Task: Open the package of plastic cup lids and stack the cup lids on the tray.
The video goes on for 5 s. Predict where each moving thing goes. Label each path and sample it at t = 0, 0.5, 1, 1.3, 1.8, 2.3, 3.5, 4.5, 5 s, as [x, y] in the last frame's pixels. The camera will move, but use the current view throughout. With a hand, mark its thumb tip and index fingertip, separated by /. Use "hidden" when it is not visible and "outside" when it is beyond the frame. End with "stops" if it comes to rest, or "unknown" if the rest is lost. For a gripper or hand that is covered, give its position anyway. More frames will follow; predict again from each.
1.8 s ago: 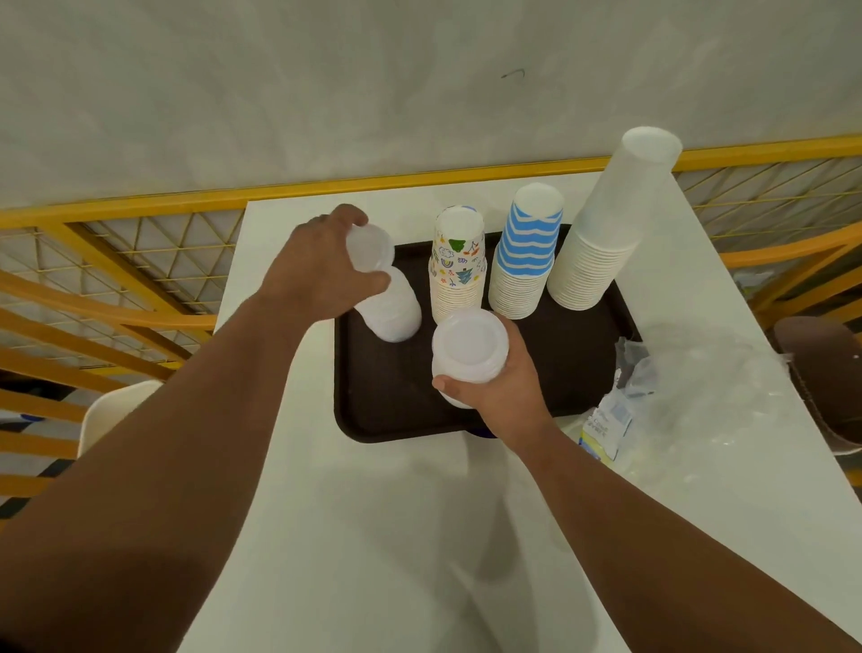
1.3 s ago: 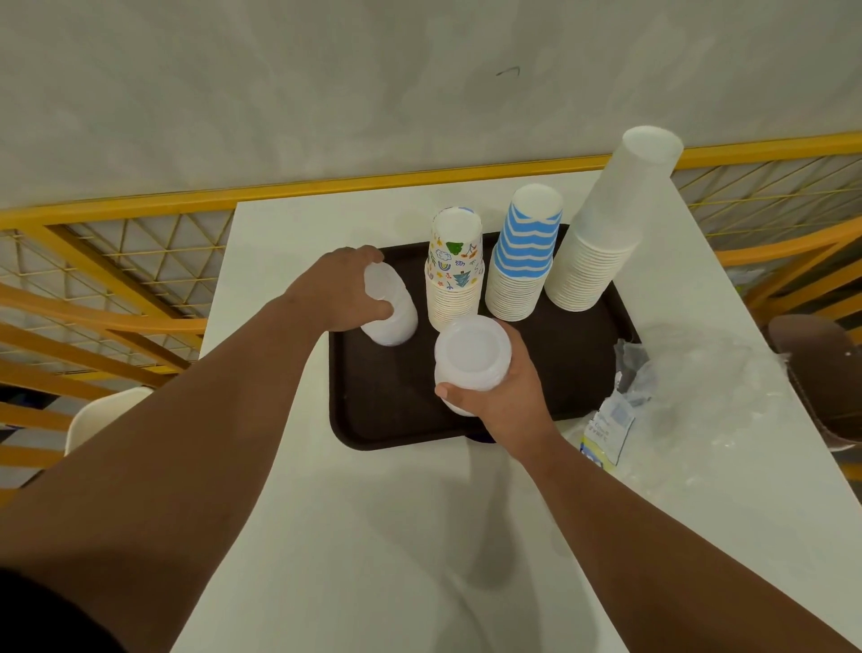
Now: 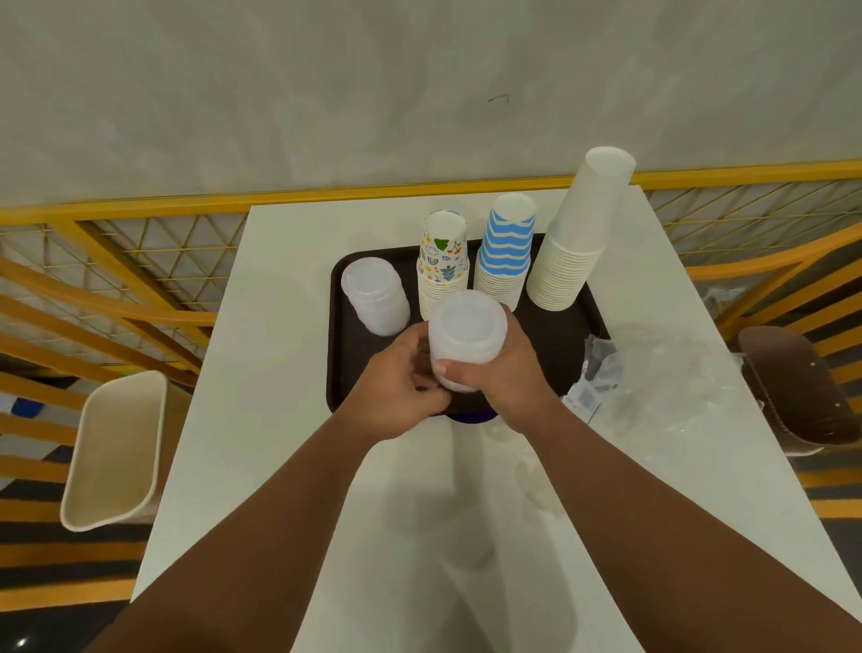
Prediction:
stack of translucent cup lids: [466, 337] [435, 331] [451, 319] [462, 332] [461, 339] [461, 343] [456, 341] [444, 350] [445, 352]
few translucent cup lids: hidden hidden hidden hidden [441, 306] [375, 261] [388, 268] hidden hidden
left hand: [458, 393]/[447, 331] [430, 312]/[443, 312] [465, 312]/[455, 313] [477, 321]/[451, 291] [467, 328]/[441, 281] [390, 283]/[375, 235] [398, 284]/[382, 274] [397, 281]/[370, 245] [390, 287]/[384, 238]
right hand: [432, 371]/[467, 305] [405, 386]/[447, 291] [424, 348]/[466, 280] [430, 364]/[466, 296] [428, 365]/[463, 299] [431, 372]/[470, 307] [427, 371]/[465, 306] [415, 379]/[449, 311] [415, 378]/[451, 315]

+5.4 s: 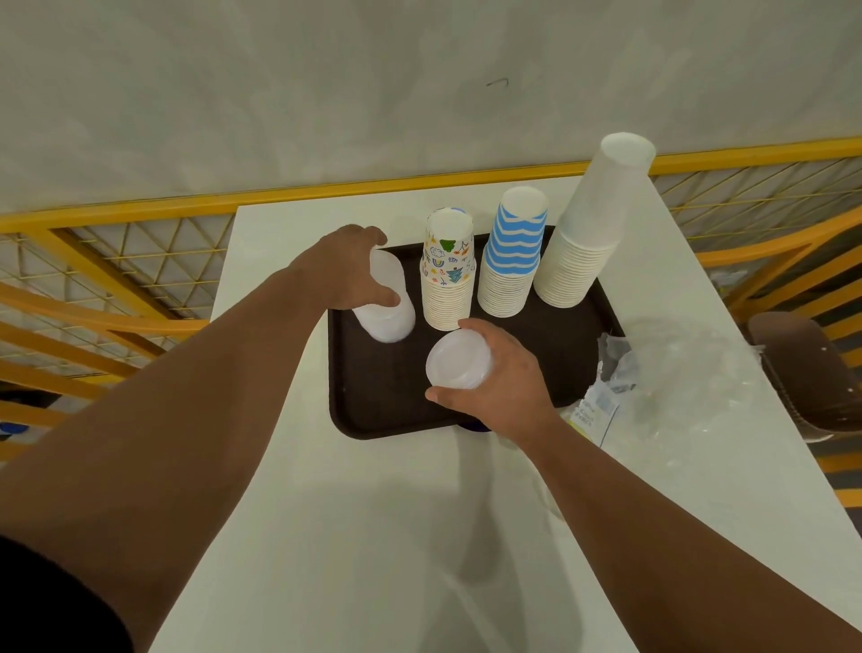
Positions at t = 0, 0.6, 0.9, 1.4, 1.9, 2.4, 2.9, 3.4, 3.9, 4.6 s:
stack of translucent cup lids: [458, 361] [475, 346] [478, 349] [472, 347] [466, 352] [471, 360] [470, 361] [470, 355] [473, 355] [468, 351]
few translucent cup lids: hidden hidden hidden [426, 359] [379, 256] [387, 270] [387, 268] [376, 269] [376, 269] hidden
left hand: [398, 298]/[381, 240] [479, 342]/[450, 329] [479, 335]/[462, 339] [454, 330]/[433, 333] [393, 288]/[380, 229] [398, 306]/[390, 242] [393, 314]/[388, 235] [456, 328]/[427, 334] [468, 351]/[446, 346] [429, 319]/[400, 275]
right hand: [427, 391]/[463, 319] [440, 392]/[469, 300] [443, 389]/[470, 305] [438, 381]/[462, 305] [436, 376]/[466, 307] [440, 383]/[468, 319] [438, 386]/[467, 320] [438, 380]/[463, 311] [435, 391]/[462, 312] [431, 378]/[459, 307]

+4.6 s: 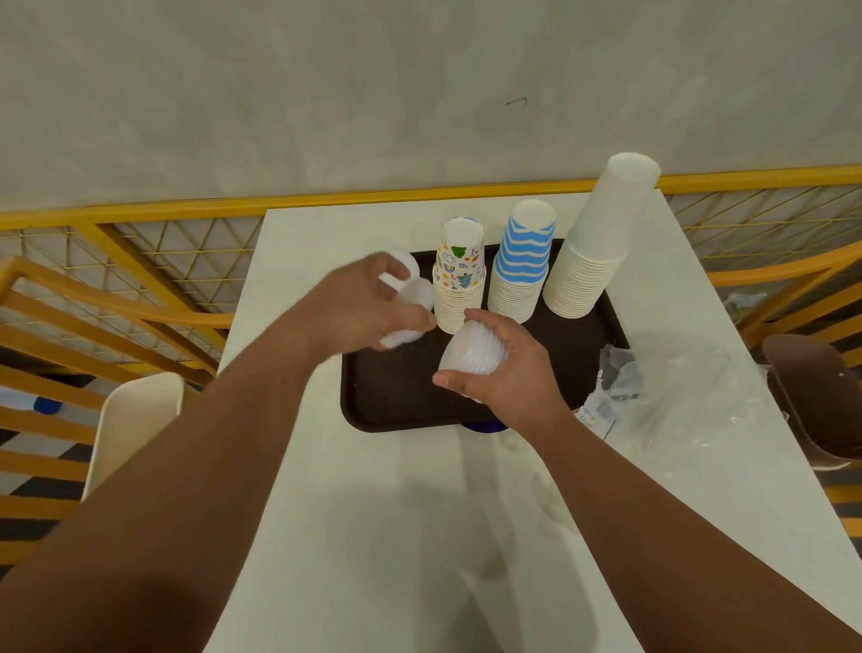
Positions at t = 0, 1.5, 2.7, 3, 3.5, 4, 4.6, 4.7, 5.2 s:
stack of translucent cup lids: [473, 351] [480, 366] [482, 336] [477, 345] [477, 351] [486, 342] [492, 343] [493, 341] [483, 349]
few translucent cup lids: [411, 307] [388, 261] [388, 261] hidden hidden hidden hidden hidden hidden
few translucent cup lids: hidden hidden [415, 308] [388, 241] [399, 254] [394, 254] [386, 256] [386, 256] hidden
few translucent cup lids: hidden hidden hidden hidden hidden hidden [440, 346] [420, 319] [395, 247]
left hand: [436, 318]/[413, 277] [499, 357]/[483, 354] [438, 293]/[420, 295] [405, 273]/[388, 212] [404, 283]/[400, 228] [468, 282]/[442, 281] [461, 324]/[455, 316] [455, 298]/[437, 283] [404, 277]/[396, 220]
right hand: [437, 375]/[466, 309] [443, 373]/[469, 295] [448, 356]/[474, 300] [446, 362]/[474, 309] [445, 367]/[474, 314] [449, 361]/[478, 308] [448, 362]/[479, 303] [449, 355]/[482, 299] [446, 361]/[474, 311]

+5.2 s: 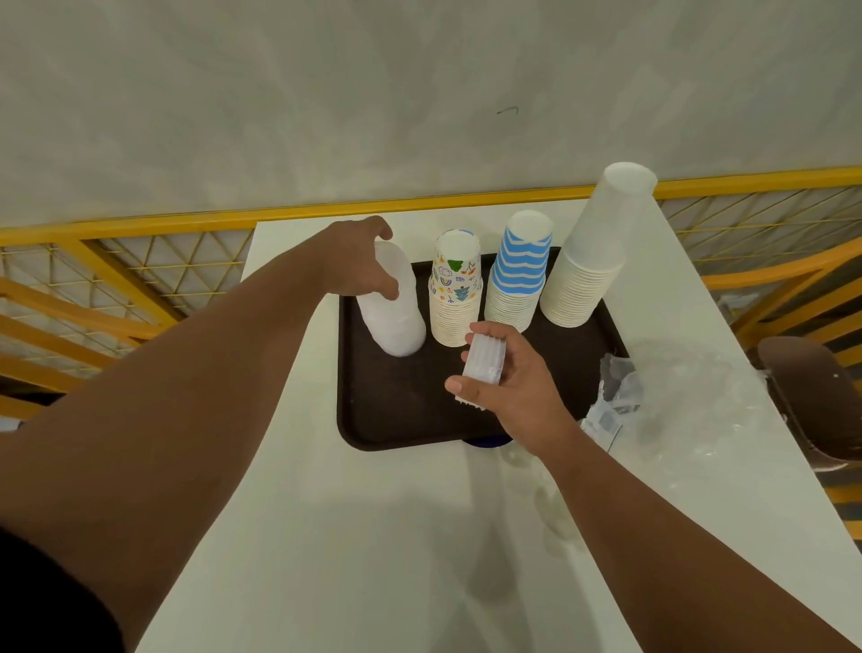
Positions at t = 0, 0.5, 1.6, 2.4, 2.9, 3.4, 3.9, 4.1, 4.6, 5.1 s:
stack of translucent cup lids: [482, 365] [486, 365] [489, 360] [474, 351] [476, 361] [481, 367] [472, 347] [466, 350] [378, 232] [390, 245]
few translucent cup lids: hidden hidden [457, 361] [431, 345] [381, 248] [393, 255] [377, 257] [377, 257] hidden hidden
left hand: [399, 293]/[390, 233] [401, 297]/[403, 236] [470, 351]/[456, 348] [444, 336]/[439, 327] [387, 284]/[383, 222] [396, 291]/[395, 224] [486, 336]/[457, 344] [486, 346]/[467, 350] [393, 258]/[378, 197] [392, 268]/[399, 217]
right hand: [445, 379]/[472, 326] [447, 379]/[474, 326] [447, 383]/[474, 316] [439, 365]/[460, 311] [437, 367]/[464, 320] [442, 375]/[469, 325] [431, 377]/[465, 304] [424, 385]/[451, 309] [435, 368]/[457, 335] [437, 415]/[449, 365]

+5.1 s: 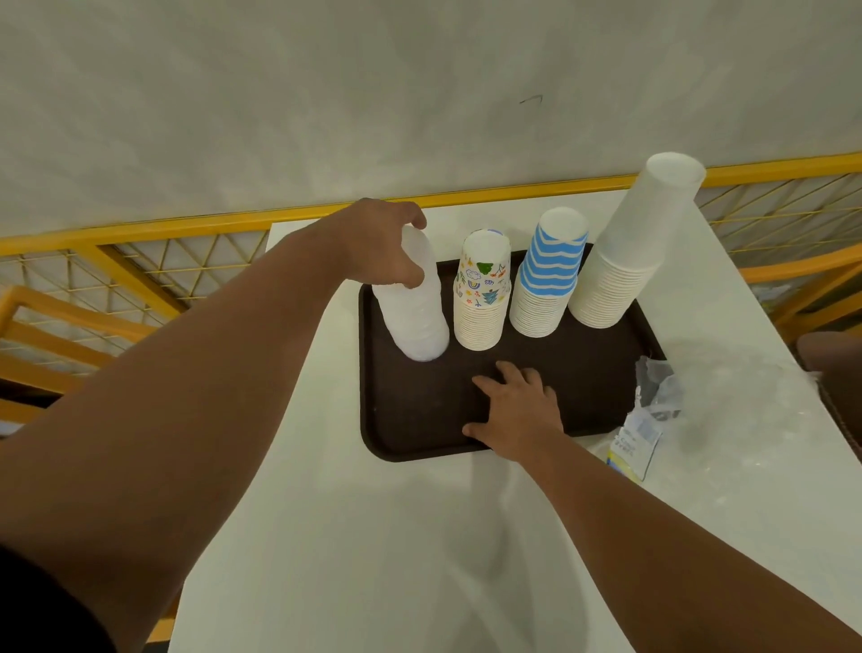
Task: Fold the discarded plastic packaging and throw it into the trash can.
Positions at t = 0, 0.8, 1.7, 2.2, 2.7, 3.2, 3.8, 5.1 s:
stack of translucent cup lids: [415, 248] hidden [395, 254] stops
clear plastic packaging with label: [638, 438] [638, 438] [661, 462] [687, 435] [650, 485] [475, 568] [493, 645] [460, 640]
left hand: [418, 273]/[423, 218] [500, 247]/[470, 191] [660, 470]/[631, 442] [646, 418]/[629, 411] outside/[654, 646] [397, 547]/[400, 567] [359, 631]/[360, 639] outside
right hand: [464, 423]/[475, 370] [476, 392]/[482, 356] [707, 496]/[704, 452] [768, 435]/[735, 432] [721, 467]/[693, 430] [536, 553]/[511, 499] [587, 513]/[568, 517] outside/[540, 644]

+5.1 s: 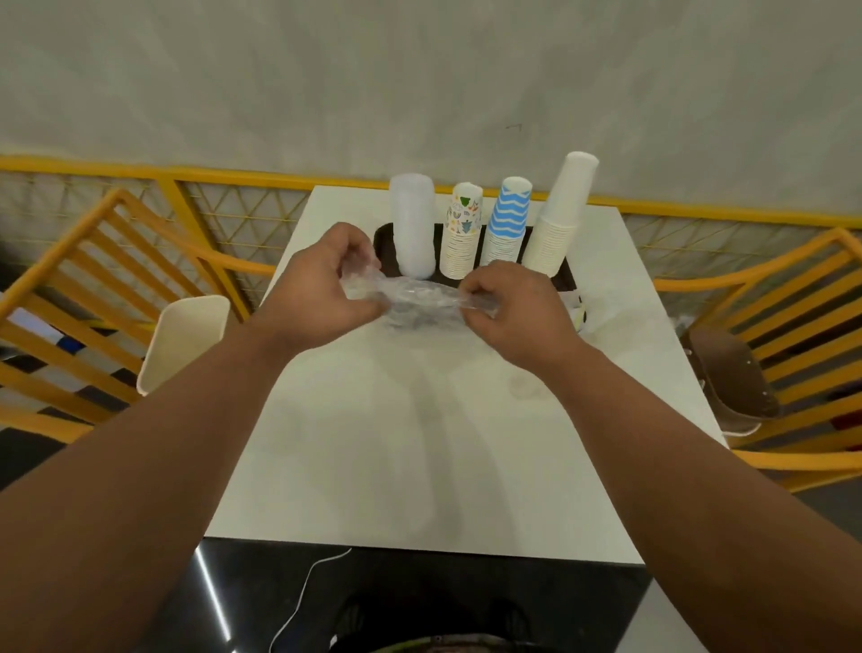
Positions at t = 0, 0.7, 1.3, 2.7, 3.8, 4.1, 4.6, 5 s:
clear plastic packaging with label: [424, 302] [427, 426] [430, 416] [422, 425] [429, 429] [443, 435] [436, 435] [435, 436]
left hand: [385, 297]/[373, 266] [360, 448]/[357, 455] [386, 459]/[388, 454] [362, 441]/[375, 441] [389, 440]/[402, 429] [401, 446]/[421, 421] [394, 459]/[405, 421] [379, 448]/[408, 422]
right hand: [466, 308]/[461, 298] [443, 450]/[453, 461] [451, 439]/[458, 425] [459, 439]/[457, 438] [448, 422]/[462, 428] [498, 421]/[507, 421] [447, 459]/[456, 415] [426, 474]/[426, 424]

